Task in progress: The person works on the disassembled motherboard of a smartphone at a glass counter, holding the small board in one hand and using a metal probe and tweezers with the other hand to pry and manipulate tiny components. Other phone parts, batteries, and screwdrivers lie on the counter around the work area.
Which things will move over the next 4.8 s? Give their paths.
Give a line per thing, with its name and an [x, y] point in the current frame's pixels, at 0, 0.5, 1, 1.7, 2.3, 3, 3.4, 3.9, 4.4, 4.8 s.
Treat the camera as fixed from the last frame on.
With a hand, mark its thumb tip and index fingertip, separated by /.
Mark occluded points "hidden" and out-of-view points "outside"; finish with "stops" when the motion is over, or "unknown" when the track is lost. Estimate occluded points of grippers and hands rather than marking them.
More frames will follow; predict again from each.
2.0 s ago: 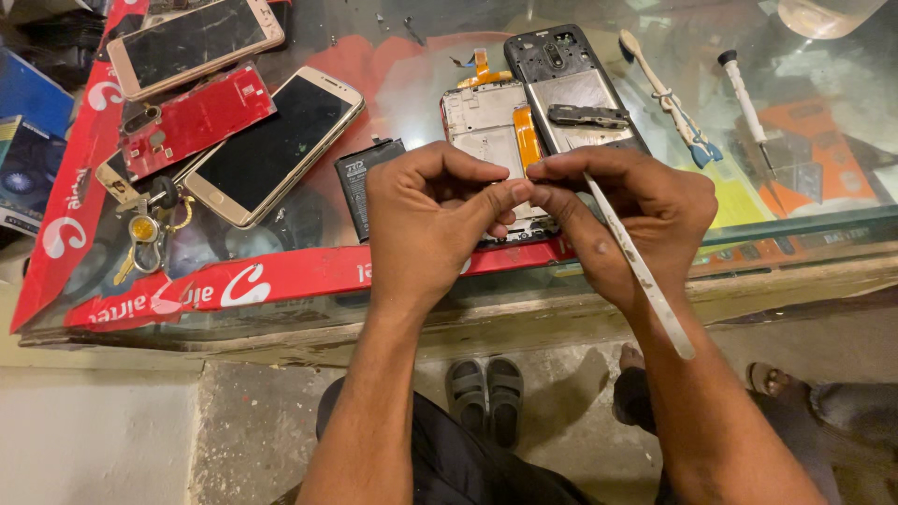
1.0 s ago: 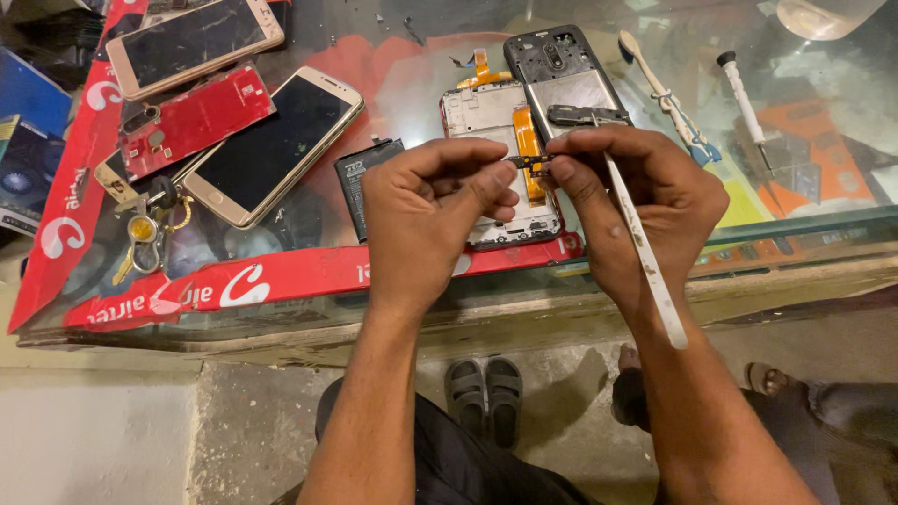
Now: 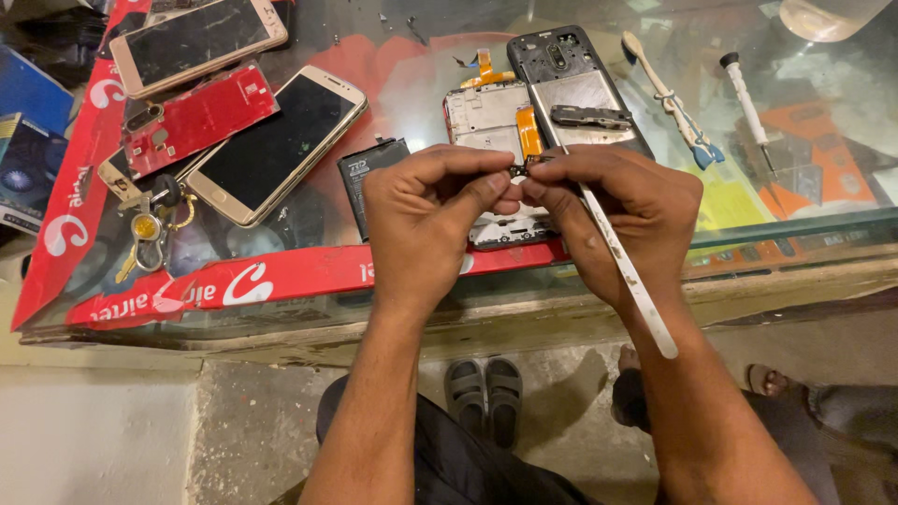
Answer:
small black circuit board: [526, 167] [528, 169] [524, 166] [524, 165] [527, 164] [557, 163] [597, 166] [556, 152] [553, 140] [565, 151]
long metal tweezers: [615, 245] [615, 250] [644, 251] [641, 251] [638, 248] [659, 249] [699, 262] [736, 282] [710, 224] [694, 254]
left hand: [501, 173]/[506, 156] [505, 171]/[504, 161] [474, 146]/[480, 123] [462, 144]/[465, 115] [472, 157]/[433, 141] [572, 126]/[595, 105] [577, 197]/[611, 143] [548, 194]/[593, 128] [549, 179]/[577, 111] [560, 189]/[587, 117]
right hand: [539, 178]/[545, 160] [538, 180]/[543, 169] [545, 176]/[551, 162] [548, 175]/[555, 161] [548, 172]/[554, 160] [588, 168]/[586, 162] [623, 172]/[622, 167] [673, 202]/[639, 146] [646, 194]/[636, 181] [617, 208]/[637, 198]

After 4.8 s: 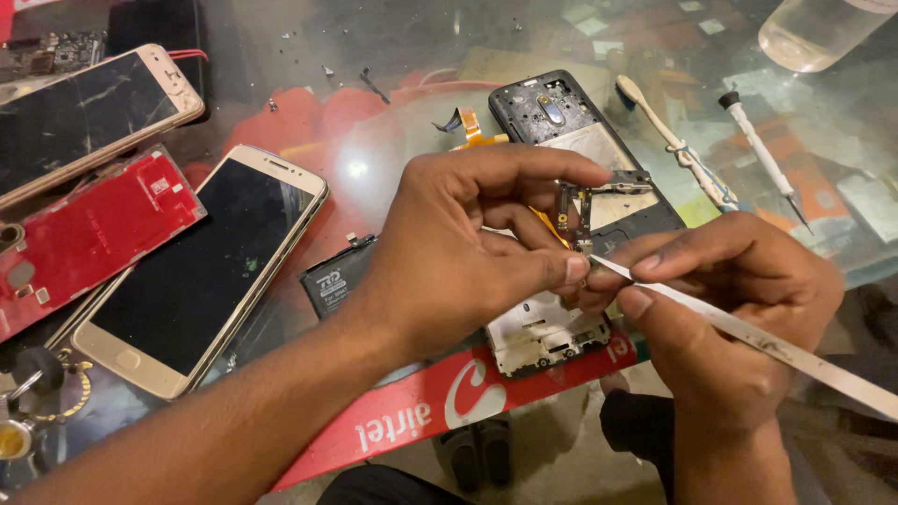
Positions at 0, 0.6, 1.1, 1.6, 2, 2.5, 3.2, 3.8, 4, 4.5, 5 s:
small black circuit board: [575, 219] [576, 217] [572, 224] [568, 236] [573, 237] [574, 238] [574, 234] [574, 234] [574, 228] stops
long metal tweezers: [751, 335] [744, 339] [745, 359] [703, 379] [706, 375] [698, 384] [697, 380] [712, 384] [764, 376] [751, 364] [743, 370]
left hand: [576, 264]/[595, 178] [583, 271]/[603, 172] [579, 270]/[589, 180] [584, 273]/[572, 201] [587, 272]/[572, 205] [587, 271]/[574, 205] [587, 270]/[574, 199] [585, 274]/[577, 200] [582, 267]/[584, 191] [576, 253]/[587, 179] [579, 251]/[581, 183]
right hand: [644, 280]/[664, 265] [627, 260]/[651, 275] [626, 255]/[647, 276] [614, 275]/[653, 297] [622, 281]/[657, 306] [611, 274]/[639, 286] [619, 283]/[643, 303] [622, 280]/[653, 300] [662, 275]/[683, 281] [638, 281]/[659, 286] [620, 266]/[641, 279]

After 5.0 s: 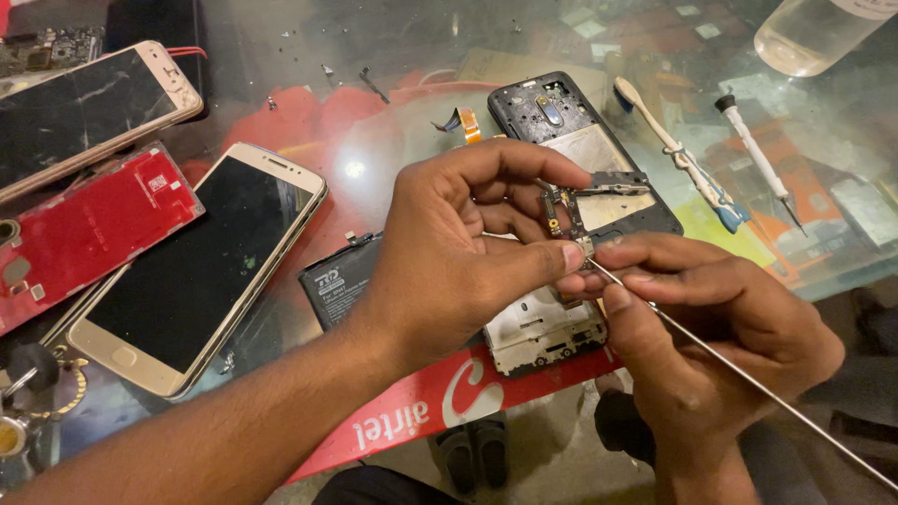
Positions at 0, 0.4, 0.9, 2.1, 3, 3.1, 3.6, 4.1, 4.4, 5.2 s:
long metal tweezers: [738, 370] [735, 366] [739, 366] [734, 372] [727, 373] [722, 375] [719, 378] [719, 378] [721, 379] [732, 376]
left hand: [577, 251]/[580, 184] [569, 249]/[572, 189] [569, 243]/[566, 182] [570, 245]/[565, 185] [568, 243]/[564, 188] [566, 243]/[564, 187] [567, 245]/[563, 189] [567, 249]/[563, 195] [569, 245]/[563, 191] [571, 240]/[561, 185]

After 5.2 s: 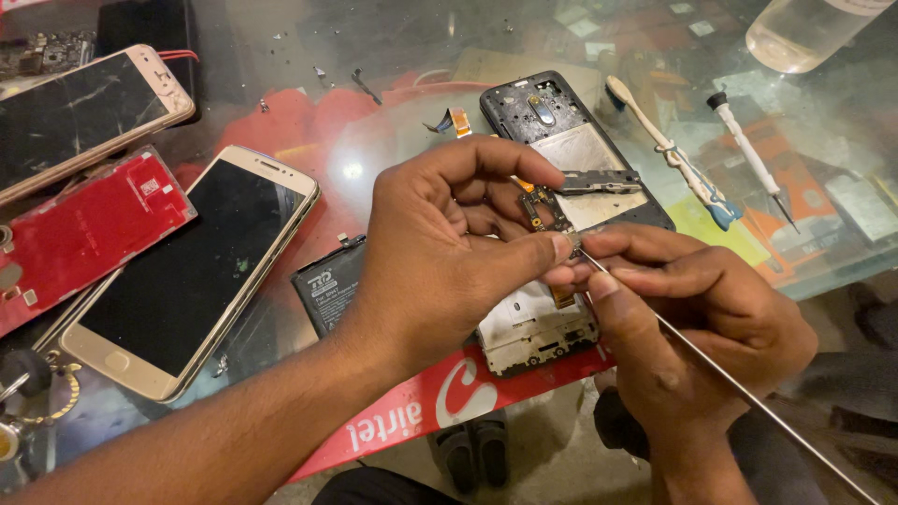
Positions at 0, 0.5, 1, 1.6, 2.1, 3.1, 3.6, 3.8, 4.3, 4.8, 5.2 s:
small black circuit board: [549, 216] [551, 217] [560, 215] [573, 225] [573, 231] [570, 238] [550, 221] [547, 220] [543, 218] [542, 218] [536, 215]
long metal tweezers: [725, 373] [695, 379] [723, 370] [742, 344] [737, 336] [734, 337] [731, 355] [727, 360] [727, 359] [723, 361] [711, 366]
left hand: [564, 239]/[554, 184] [560, 241]/[559, 185] [560, 245]/[581, 171] [562, 252]/[599, 175] [562, 258]/[598, 192] [563, 262]/[593, 202] [556, 234]/[552, 186] [552, 230]/[541, 187] [548, 227]/[529, 185] stops
right hand: [608, 261]/[626, 276] [586, 265]/[610, 275] [603, 265]/[619, 269] [611, 274]/[627, 271] [602, 277]/[616, 278] [598, 290]/[617, 293] [607, 275]/[624, 273] [599, 273]/[618, 273] [601, 266]/[620, 272] [598, 261]/[619, 272] [594, 259]/[615, 276]

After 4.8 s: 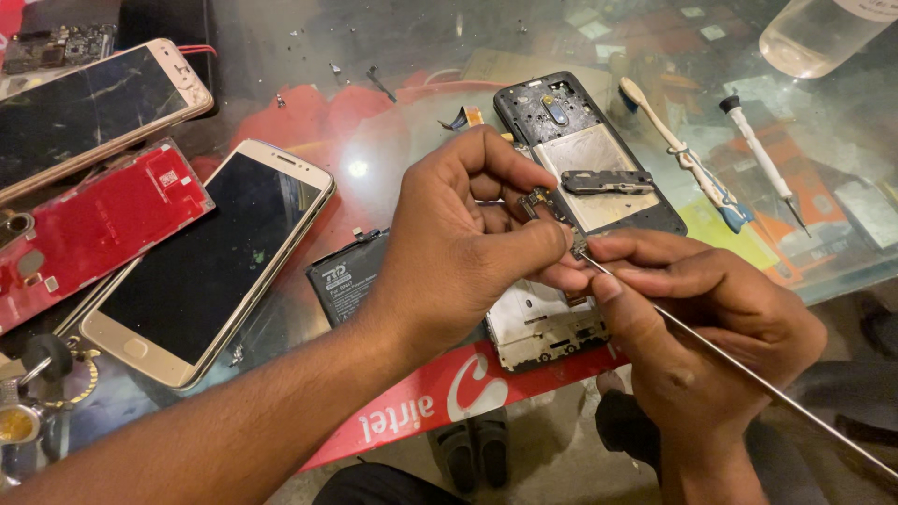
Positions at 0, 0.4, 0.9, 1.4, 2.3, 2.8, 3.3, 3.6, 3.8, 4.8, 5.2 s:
small black circuit board: [553, 217] [547, 214] [548, 216] [554, 218] [541, 202] [540, 202] [546, 216] [548, 218] [548, 220] [572, 232] [571, 232]
long metal tweezers: [732, 362] [721, 366] [713, 368] [718, 375] [725, 373] [720, 373] [720, 374] [718, 374] [719, 375] [701, 383] [699, 383]
left hand: [560, 225]/[540, 185] [557, 224]/[537, 184] [556, 227]/[536, 186] [557, 230]/[539, 189] [527, 197]/[544, 180] [558, 226]/[559, 195] [551, 231]/[560, 208] [553, 234]/[560, 210] [552, 234]/[558, 209] [574, 258]/[589, 216] [578, 258]/[587, 217]
right hand: [609, 261]/[629, 272] [604, 259]/[625, 276] [608, 260]/[630, 277] [612, 270]/[632, 283] [625, 270]/[640, 285] [622, 270]/[638, 285] [621, 272]/[636, 286] [620, 272]/[636, 287] [619, 273]/[635, 287] stops

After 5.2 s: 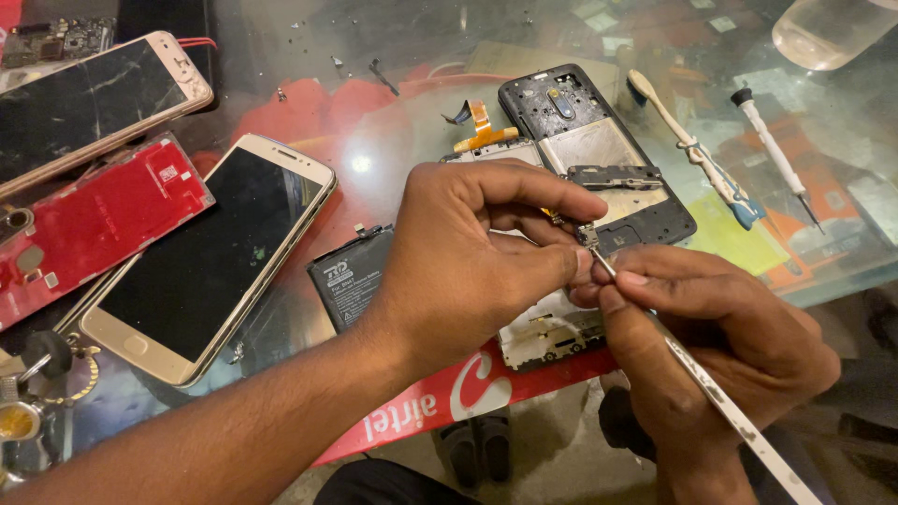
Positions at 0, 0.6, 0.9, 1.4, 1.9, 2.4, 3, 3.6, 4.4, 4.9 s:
small black circuit board: [577, 229] [579, 227] [580, 227] [583, 226] [581, 224] [581, 224] [579, 224] [578, 224] [569, 210] [567, 209]
long metal tweezers: [707, 383] [712, 381] [711, 374] [721, 373] [718, 372] [718, 370] [712, 371] [795, 346] [756, 320] [756, 321]
left hand: [583, 256]/[593, 213] [581, 249]/[593, 212] [584, 251]/[595, 214] [585, 250]/[599, 216] [585, 245]/[597, 210] [582, 243]/[596, 212] [579, 243]/[592, 209] [583, 242]/[589, 203] [557, 217]/[579, 189] [558, 223]/[580, 177]
right hand: [619, 274]/[637, 283] [626, 273]/[642, 278] [630, 269]/[642, 273] [634, 270]/[650, 273] [628, 268]/[643, 276] [631, 269]/[644, 275] [628, 266]/[639, 272] [704, 258]/[701, 255] [625, 228]/[628, 190] [606, 236]/[618, 199]

